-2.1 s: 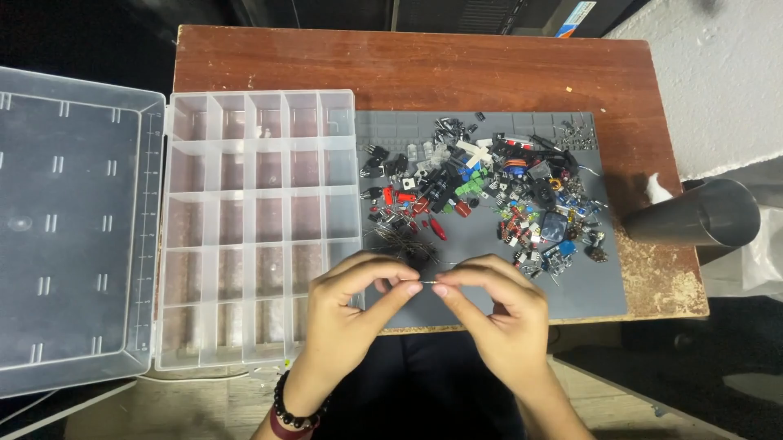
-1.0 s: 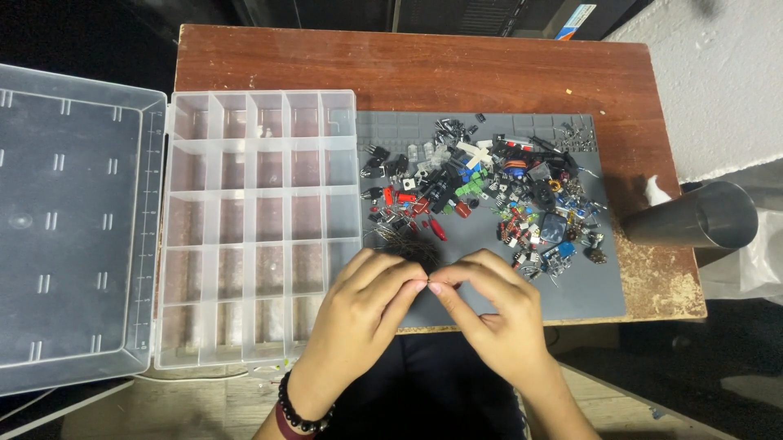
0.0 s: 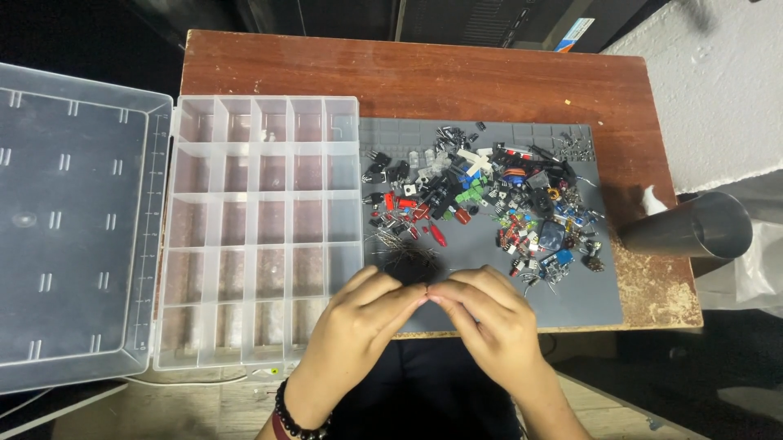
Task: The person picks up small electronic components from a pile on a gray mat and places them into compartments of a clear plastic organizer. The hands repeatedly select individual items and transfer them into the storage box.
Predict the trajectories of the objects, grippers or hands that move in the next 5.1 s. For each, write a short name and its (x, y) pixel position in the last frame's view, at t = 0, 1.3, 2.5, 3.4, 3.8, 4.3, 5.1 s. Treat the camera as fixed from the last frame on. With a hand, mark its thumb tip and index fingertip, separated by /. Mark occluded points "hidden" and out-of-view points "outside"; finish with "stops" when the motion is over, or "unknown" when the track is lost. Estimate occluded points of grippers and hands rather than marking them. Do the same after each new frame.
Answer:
small resistor with thin wire leads: (427, 291) (436, 301) (441, 299) (442, 297) (437, 301) (434, 301) (347, 319)
left hand: (419, 302)/(424, 289) (434, 312)/(438, 298) (433, 301)/(436, 298) (431, 297)/(432, 297) (430, 304)/(432, 299) (421, 302)/(422, 304) (324, 289)/(325, 285)
right hand: (437, 295)/(430, 290) (442, 301)/(447, 295) (446, 303)/(448, 301) (448, 300)/(456, 298) (437, 309)/(441, 301) (445, 301)/(449, 301) (353, 326)/(369, 342)

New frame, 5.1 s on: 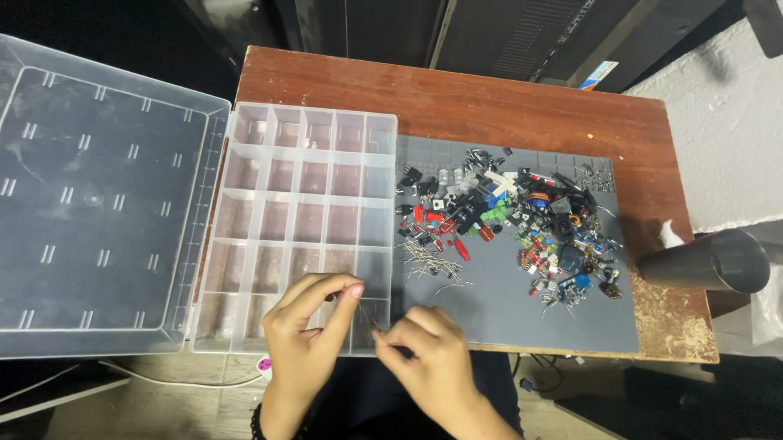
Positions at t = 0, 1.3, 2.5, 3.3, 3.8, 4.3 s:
small resistor with thin wire leads: (450, 286) (433, 296) (454, 302) (457, 304) (453, 312) (455, 311)
left hand: (356, 288)/(357, 284) (409, 298)/(410, 296) (446, 303)/(453, 298) (446, 307)/(453, 300) (444, 314)/(450, 311) (448, 311)/(452, 307)
right hand: (376, 329)/(391, 345) (435, 301)/(436, 295) (454, 308)/(456, 302) (460, 308)/(458, 304) (460, 318)/(455, 315) (458, 319)/(456, 312)

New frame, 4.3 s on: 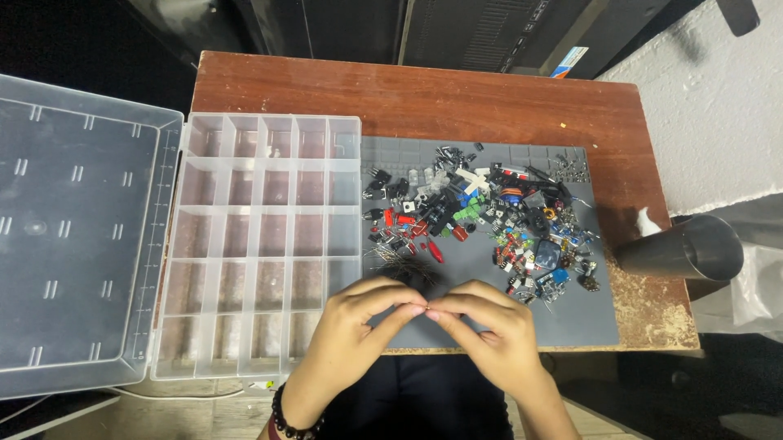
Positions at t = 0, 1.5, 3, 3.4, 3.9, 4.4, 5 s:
small resistor with thin wire leads: (426, 308) (419, 304) (425, 308) (422, 308) (420, 303) (424, 284) (427, 302)
left hand: (420, 308)/(424, 304) (412, 303)/(412, 297) (423, 304)/(423, 309) (418, 304)/(422, 309) (411, 294)/(414, 301) (404, 294)/(405, 275) (423, 297)/(424, 295)

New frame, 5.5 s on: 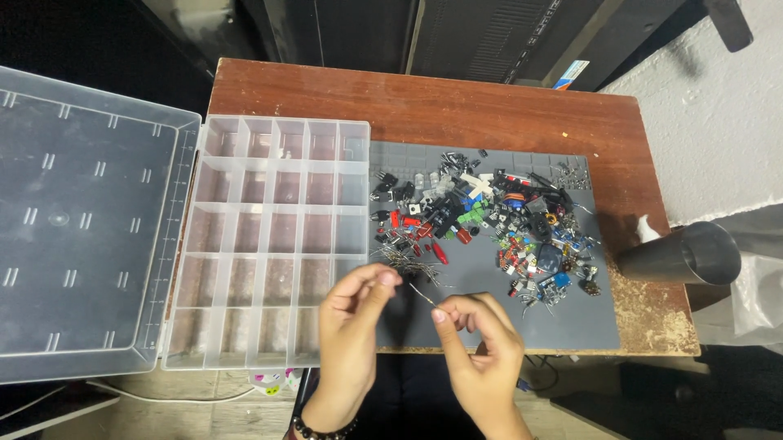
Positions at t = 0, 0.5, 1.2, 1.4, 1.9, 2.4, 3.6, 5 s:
small resistor with thin wire leads: (420, 292) (432, 306) (351, 319) (355, 327) hidden hidden hidden hidden
small resistor with thin wire leads: hidden hidden hidden hidden hidden (396, 279) (437, 283) (447, 292)
left hand: (390, 279)/(393, 271) (431, 307)/(433, 296) (346, 318)/(348, 310) (349, 332)/(347, 324) (354, 321)/(343, 315) (369, 310)/(361, 307) (421, 290)/(433, 282) (439, 296)/(443, 295)
right hand: (440, 311)/(439, 317) (434, 311)/(432, 317) (431, 314)/(431, 322) (433, 304)/(433, 313) (408, 289)/(409, 278) (404, 280)/(403, 277) (446, 284)/(440, 279) (454, 295)/(452, 289)

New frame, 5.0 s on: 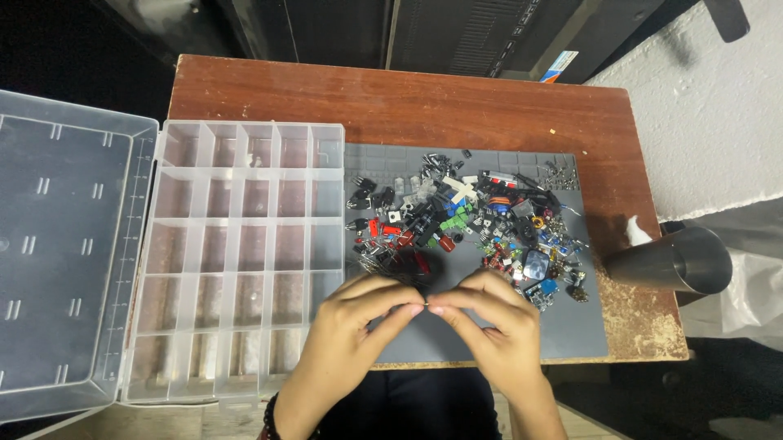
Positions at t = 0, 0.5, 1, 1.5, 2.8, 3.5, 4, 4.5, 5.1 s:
small resistor with thin wire leads: (426, 304) (428, 306) (423, 306) (422, 307) (422, 313) (425, 313) (426, 316) (427, 282) (430, 306)
left hand: (417, 309)/(421, 307) (422, 311)/(424, 306) (418, 307)/(418, 311) (416, 308)/(418, 308) (418, 314)/(419, 307) (420, 316)/(420, 314) (418, 319)/(422, 319) (402, 299)/(399, 279) (421, 305)/(418, 311)
right hand: (434, 307)/(431, 300) (433, 308)/(432, 304) (426, 314)/(425, 305) (432, 311)/(429, 306) (429, 314)/(429, 312) (430, 316)/(432, 309) (433, 319)/(431, 314) (449, 299)/(449, 295) (444, 307)/(436, 310)

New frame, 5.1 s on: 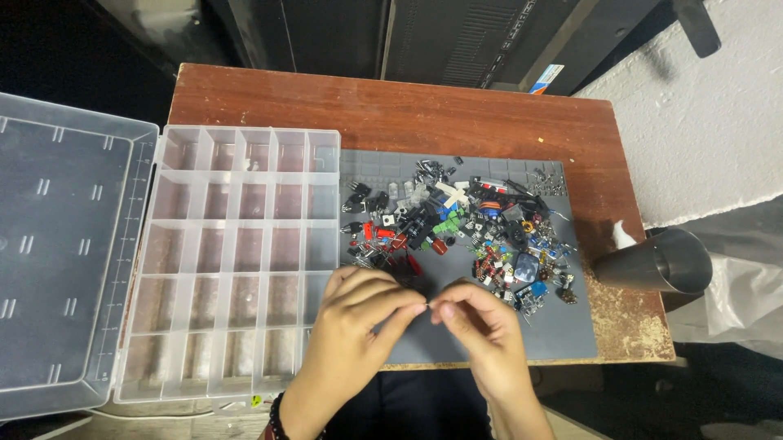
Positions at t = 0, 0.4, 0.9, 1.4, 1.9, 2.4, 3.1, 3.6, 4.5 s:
small resistor with thin wire leads: (428, 304) (430, 303) (421, 301) (418, 299) (418, 293) (411, 292) (422, 306) (423, 308) (414, 295)
left hand: (419, 302)/(417, 309) (421, 311)/(426, 303) (413, 306)/(420, 304) (405, 311)/(416, 303) (413, 304)/(415, 287) (402, 296)/(405, 293) (414, 308)/(418, 309) (412, 313)/(423, 305) (388, 294)/(394, 291)
right hand: (442, 306)/(434, 310) (437, 303)/(439, 301) (430, 302)/(429, 298) (428, 304)/(424, 300) (429, 302)/(428, 298) (420, 298)/(420, 296) (427, 310)/(430, 303) (428, 309)/(428, 307) (435, 301)/(430, 297)

